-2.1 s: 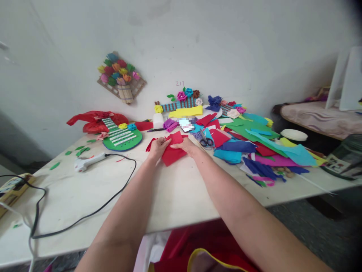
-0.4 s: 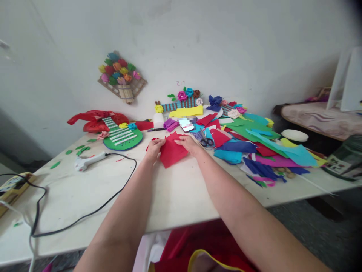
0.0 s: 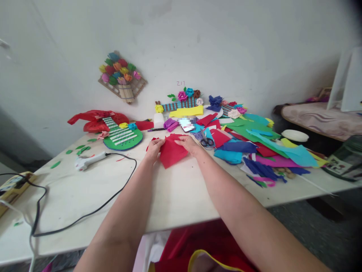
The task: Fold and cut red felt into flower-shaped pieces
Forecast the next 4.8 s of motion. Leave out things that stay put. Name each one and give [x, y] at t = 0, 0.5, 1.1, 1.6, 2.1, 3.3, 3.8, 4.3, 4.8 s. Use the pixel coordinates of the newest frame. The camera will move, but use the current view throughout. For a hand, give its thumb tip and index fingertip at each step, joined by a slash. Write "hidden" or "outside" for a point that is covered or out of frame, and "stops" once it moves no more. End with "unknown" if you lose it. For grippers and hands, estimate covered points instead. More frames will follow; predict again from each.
left hand: [165, 141]/[165, 145] [165, 141]/[164, 145] [165, 141]/[165, 144] [165, 138]/[165, 143] [167, 141]/[167, 144] [171, 141]/[168, 147] [170, 141]/[170, 147] [171, 146]/[168, 150] [172, 147]/[169, 149]
right hand: [174, 141]/[173, 141] [177, 144]/[171, 139] [177, 144]/[170, 142] [177, 141]/[172, 144] [173, 143]/[170, 144] [171, 145]/[180, 146] stops

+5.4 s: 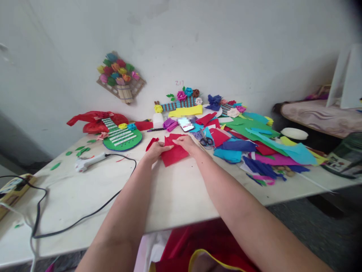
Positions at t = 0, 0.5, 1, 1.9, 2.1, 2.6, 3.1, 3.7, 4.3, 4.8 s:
red felt square: [174, 152] [174, 151] [174, 151] [173, 153] [173, 153] [174, 154] [173, 152] [173, 151] [172, 143] [174, 141]
left hand: [172, 146]/[171, 148] [168, 142]/[167, 148] [171, 146]/[166, 149] [170, 143]/[166, 146] [170, 142]/[165, 146] [170, 142]/[166, 145] [169, 141]/[164, 146] [170, 141]/[165, 145] [164, 136]/[162, 141] [166, 136]/[164, 141]
right hand: [172, 140]/[177, 145] [174, 140]/[177, 143] [174, 140]/[178, 143] [172, 142]/[174, 145] [172, 143]/[174, 145] [172, 143]/[174, 146] [173, 137]/[176, 144] [174, 140]/[176, 143] [180, 130]/[176, 136] [171, 142]/[172, 138]

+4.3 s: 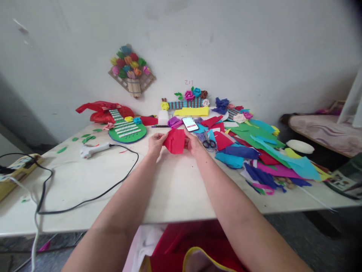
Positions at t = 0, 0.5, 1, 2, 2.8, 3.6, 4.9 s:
right hand: [184, 129]/[180, 135] [174, 140]/[176, 136] [174, 144]/[176, 140] [175, 138]/[175, 140] [176, 139]/[173, 134] [179, 141]/[173, 139] [174, 140]/[178, 142]

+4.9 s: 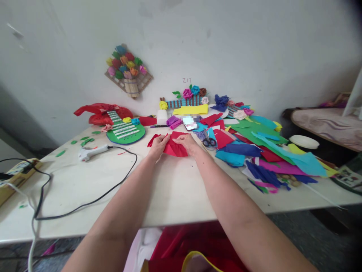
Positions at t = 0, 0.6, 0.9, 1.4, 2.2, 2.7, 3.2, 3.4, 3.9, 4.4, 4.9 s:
red felt square: [175, 146] [176, 146] [176, 146] [176, 147] [176, 147] [176, 148] [176, 148] [176, 148] [175, 147] [174, 142] [172, 137]
left hand: [171, 136]/[170, 142] [172, 137]/[170, 142] [172, 137]/[168, 143] [173, 137]/[169, 143] [172, 137]/[168, 141] [172, 137]/[169, 142] [173, 136]/[169, 142] [173, 137]/[170, 142] [172, 136]/[169, 141] [166, 134]/[165, 137] [165, 133]/[162, 136]
right hand: [172, 140]/[177, 142] [177, 132]/[177, 138] [174, 138]/[177, 141] [172, 144]/[177, 143] [173, 141]/[177, 144] [174, 140]/[176, 143] [174, 140]/[175, 143] [174, 139]/[176, 143] [174, 139]/[175, 141] [181, 129]/[176, 135] [174, 135]/[174, 137]

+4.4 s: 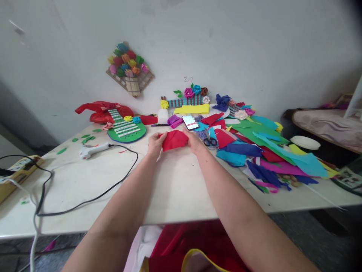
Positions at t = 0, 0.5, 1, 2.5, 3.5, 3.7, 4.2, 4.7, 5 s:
left hand: [167, 133]/[165, 136] [166, 132]/[163, 135] [168, 138]/[165, 142] [167, 141]/[166, 141] [167, 141]/[168, 138] [167, 141]/[168, 138] [170, 141]/[169, 138] stops
right hand: [182, 128]/[177, 134] [175, 134]/[175, 136] [174, 141]/[176, 143] [177, 140]/[178, 141] [180, 140]/[175, 137] [181, 140]/[175, 138] [176, 139]/[175, 139] [178, 133]/[178, 140] [176, 138]/[180, 142]

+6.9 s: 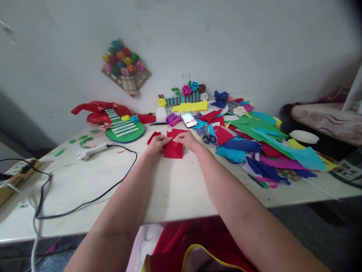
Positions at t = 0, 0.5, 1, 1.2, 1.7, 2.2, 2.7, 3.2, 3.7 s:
right hand: [173, 140]/[175, 142] [173, 140]/[175, 142] [174, 135]/[178, 140] [176, 132]/[177, 138] [174, 135]/[178, 139] [172, 138]/[183, 140] [174, 135]/[181, 140] [176, 139]/[177, 136] [177, 138]/[175, 135]

